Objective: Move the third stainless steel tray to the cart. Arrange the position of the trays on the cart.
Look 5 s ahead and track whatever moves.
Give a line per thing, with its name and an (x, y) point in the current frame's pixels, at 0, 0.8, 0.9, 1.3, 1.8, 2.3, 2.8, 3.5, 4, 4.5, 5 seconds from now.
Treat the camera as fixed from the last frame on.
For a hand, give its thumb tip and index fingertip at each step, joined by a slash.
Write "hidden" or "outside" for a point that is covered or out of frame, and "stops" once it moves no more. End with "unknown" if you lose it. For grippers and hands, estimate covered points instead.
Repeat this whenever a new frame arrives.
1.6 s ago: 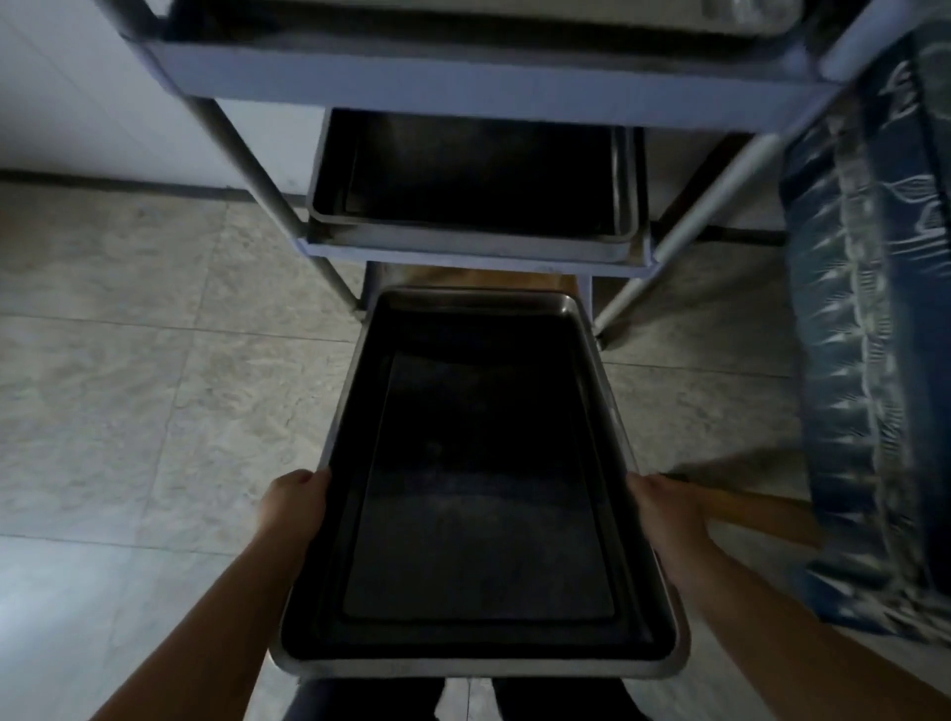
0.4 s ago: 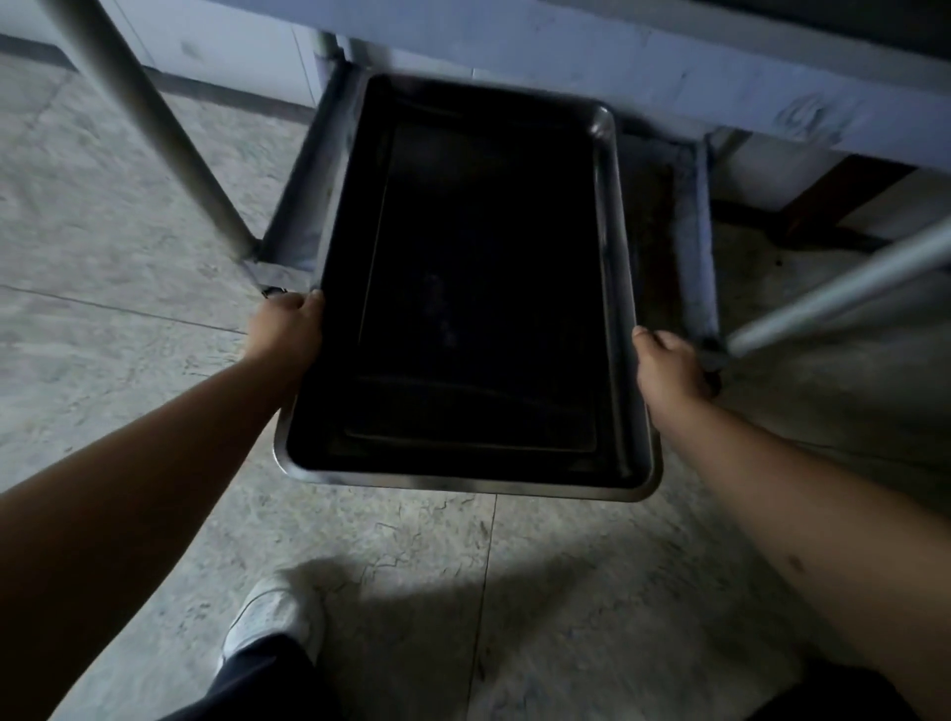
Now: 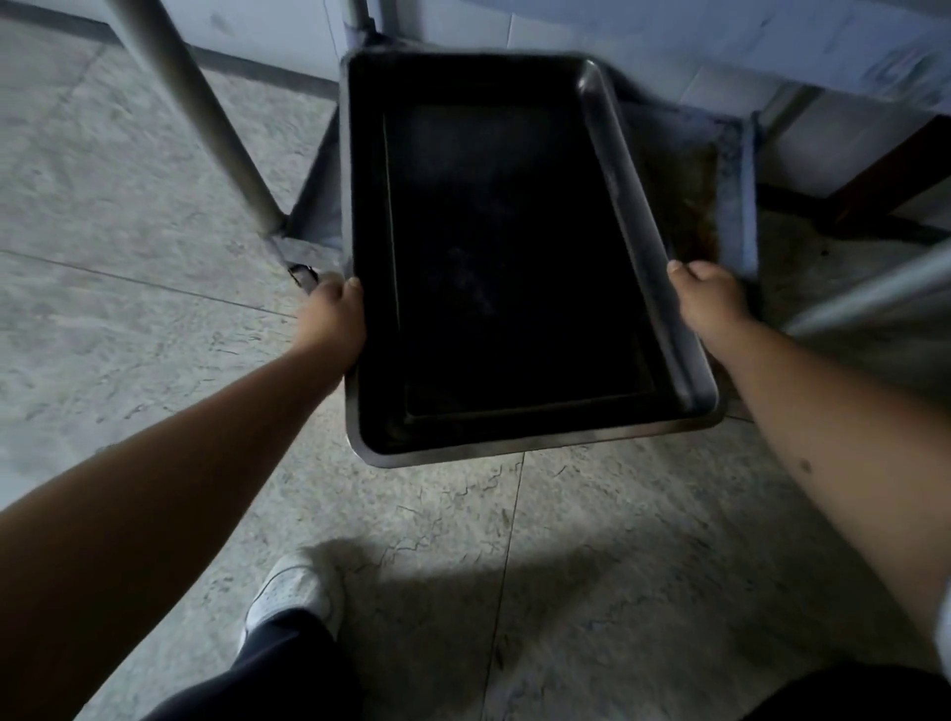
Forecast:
stainless steel tray: (505, 253) (529, 269) (516, 264) (510, 235) (553, 182) (564, 169) (581, 170) stops
left hand: (351, 276)/(359, 301) (405, 335)/(428, 355) (412, 356)/(434, 369) (468, 340)/(489, 347) (552, 293)/(564, 301) (583, 287)/(588, 292) (607, 316)/(575, 290) unknown
right hand: (671, 260)/(679, 296) (754, 337)/(755, 365) (762, 317)/(766, 345) (668, 370)/(650, 382) (741, 320)/(729, 339) (730, 309)/(718, 328) (651, 339)/(677, 330) unknown

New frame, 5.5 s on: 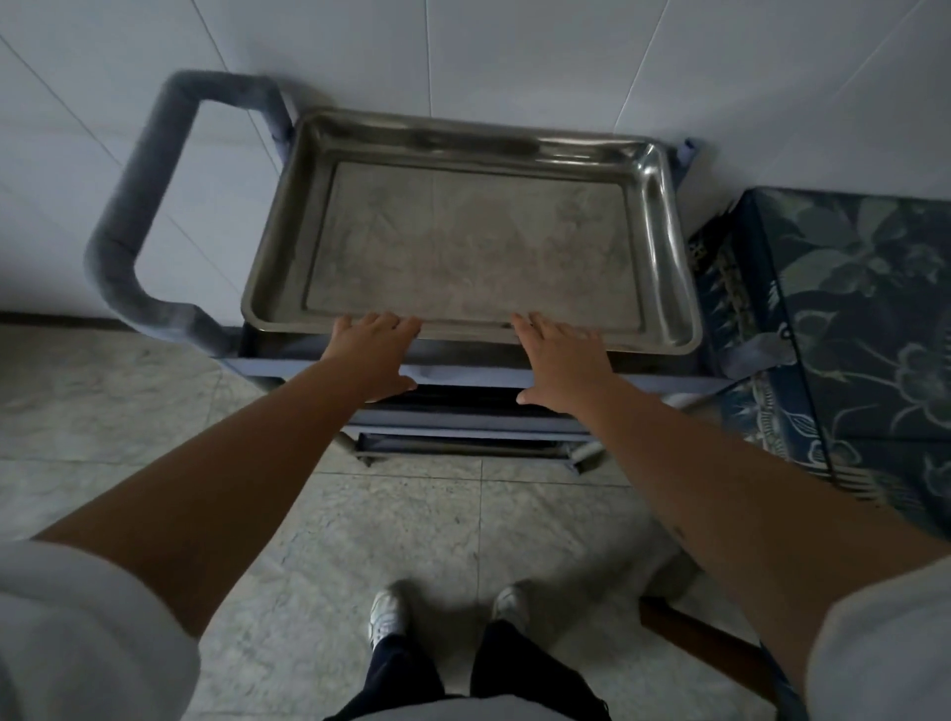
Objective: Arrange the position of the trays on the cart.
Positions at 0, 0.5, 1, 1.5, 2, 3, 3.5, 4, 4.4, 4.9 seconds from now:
stainless steel tray: (473, 241) (475, 241) (469, 262) (470, 264) (469, 272) (469, 272) hidden hidden hidden hidden
stainless steel tray: (464, 401) (464, 401) (464, 401) (464, 401) (464, 401) (464, 401) (464, 401) (457, 379) (460, 372) (463, 349)
left hand: (413, 385)/(415, 327) (411, 378)/(410, 338) (402, 378)/(395, 365) (406, 392)/(401, 354) (443, 498)/(417, 395) (410, 535)/(380, 458) (428, 451)/(416, 390) (433, 431)/(415, 404) (431, 434)/(413, 431) (426, 435)/(411, 428)
right hand: (516, 402)/(515, 313) (514, 383)/(520, 339) (541, 375)/(529, 370) (518, 385)/(525, 371) (479, 521)/(505, 410) (480, 528)/(508, 449) (479, 460)/(489, 400) (476, 437)/(491, 407) (477, 432)/(494, 426) (481, 433)/(494, 430)

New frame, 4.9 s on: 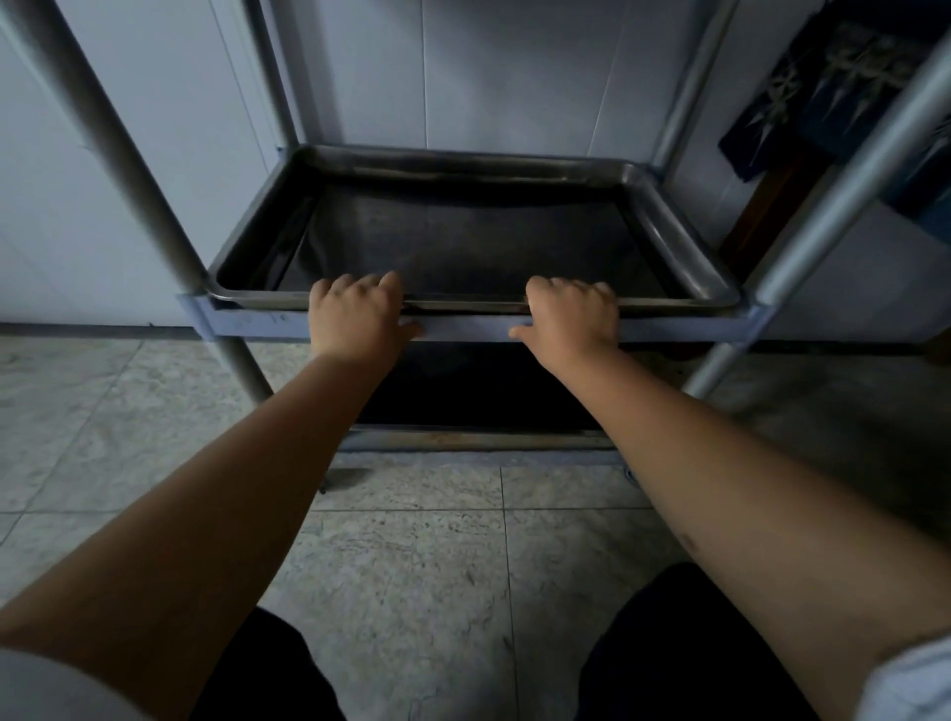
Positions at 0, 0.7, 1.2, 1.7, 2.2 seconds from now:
stainless steel tray: (475, 389) (475, 389) (475, 389) (454, 373) (454, 386)
left hand: (414, 331)/(385, 309) (422, 476)/(385, 398) (423, 466)/(418, 398) (409, 461)/(407, 426) (407, 454)/(399, 439)
right hand: (514, 325)/(539, 309) (484, 495)/(499, 404) (491, 482)/(492, 409) (499, 462)/(491, 433) (508, 458)/(492, 442)

